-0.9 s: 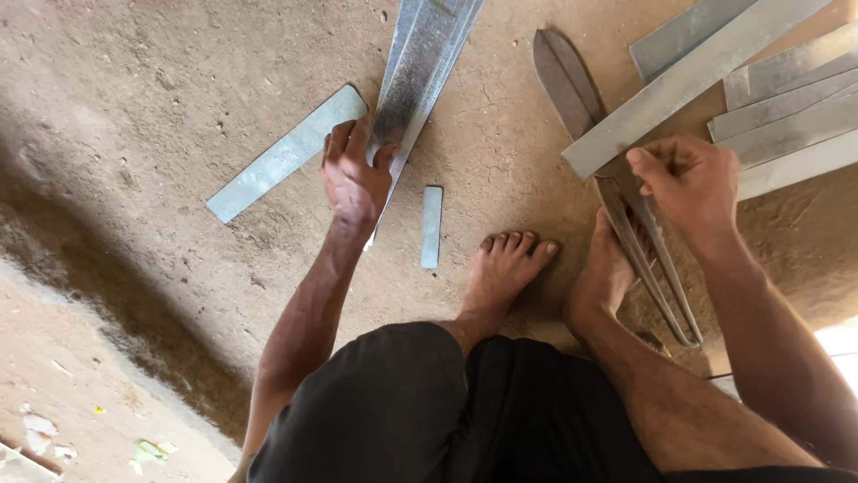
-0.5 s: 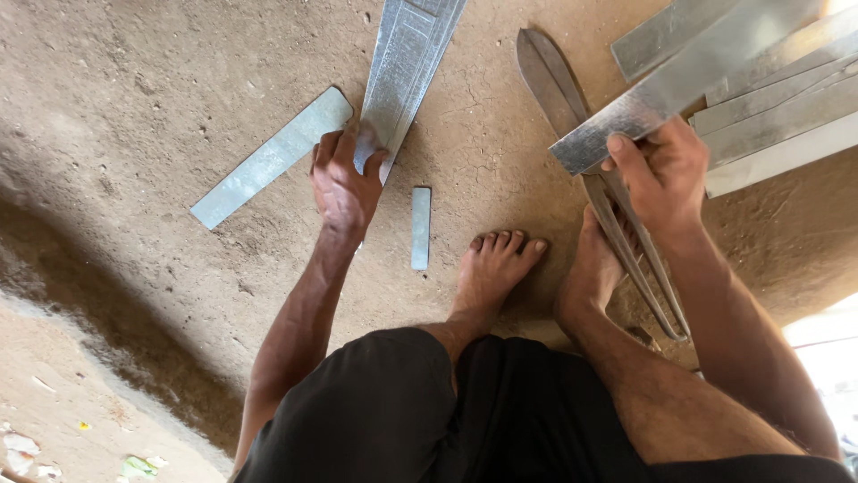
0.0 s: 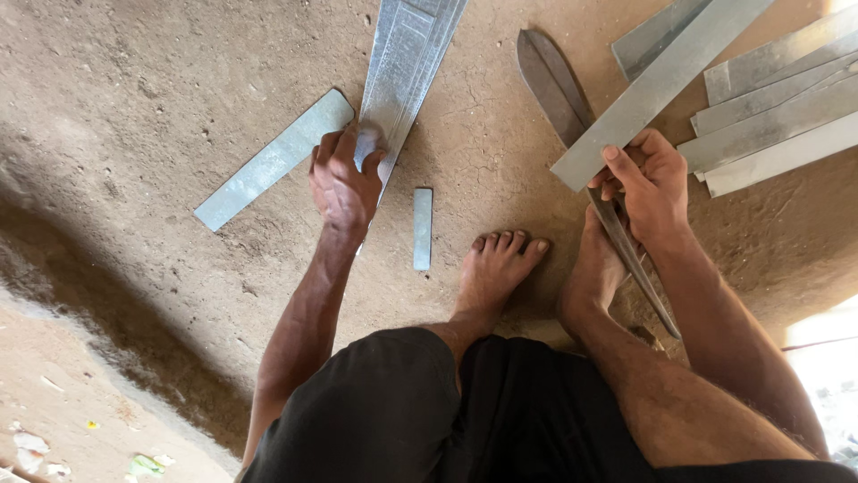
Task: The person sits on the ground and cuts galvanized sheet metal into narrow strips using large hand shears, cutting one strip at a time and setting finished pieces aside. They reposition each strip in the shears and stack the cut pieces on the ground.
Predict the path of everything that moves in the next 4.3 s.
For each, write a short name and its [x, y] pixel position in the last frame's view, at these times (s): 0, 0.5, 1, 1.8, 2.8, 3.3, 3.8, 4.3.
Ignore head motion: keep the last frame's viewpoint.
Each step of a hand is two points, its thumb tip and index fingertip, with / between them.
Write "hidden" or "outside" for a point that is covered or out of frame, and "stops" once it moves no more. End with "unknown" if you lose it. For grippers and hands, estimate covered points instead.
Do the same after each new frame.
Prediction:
large metal hand shears: [601, 190] [601, 190] [601, 190] [601, 190] [601, 190] [601, 190] [601, 190] [583, 153]
long galvanized metal strip: [668, 81] [663, 82] [667, 81] [661, 161] [674, 161] [672, 162] [661, 164] [504, 71]
shorter shiny metal strip: [393, 87] [394, 80] [395, 73] [656, 166] [670, 166] [667, 167] [657, 167] [487, 84]
left hand: [381, 149]/[355, 129] [379, 150]/[351, 134] [375, 128]/[364, 123] [736, 101]/[730, 104] [678, 143]/[696, 93] [668, 147]/[691, 97] [730, 103]/[738, 134] [540, 59]/[561, 18]
right hand: [609, 146]/[613, 149] [609, 148]/[613, 149] [609, 150]/[614, 150] [613, 248]/[695, 184] [590, 235]/[603, 223] [585, 238]/[611, 219] [579, 237]/[601, 224] [614, 273]/[651, 265]

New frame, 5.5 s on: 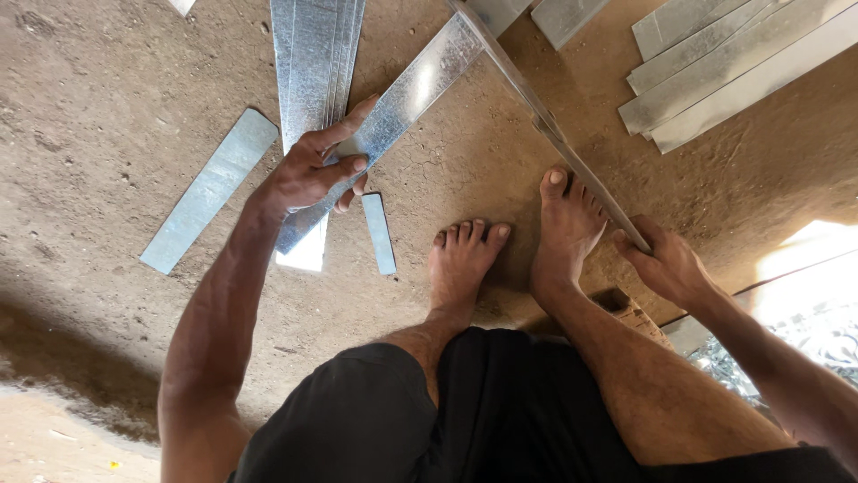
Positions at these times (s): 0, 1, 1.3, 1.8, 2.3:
large metal hand shears: [550, 127] [525, 134] stops
long galvanized metal strip: [409, 94] [480, 23] outside [727, 34] [745, 24]
shorter shiny metal strip: [382, 127] [311, 89] [309, 89] stops
left hand: [365, 163]/[371, 103] [315, 150]/[277, 126] [303, 148]/[279, 138] [312, 151]/[275, 137] [304, 159]/[276, 137]

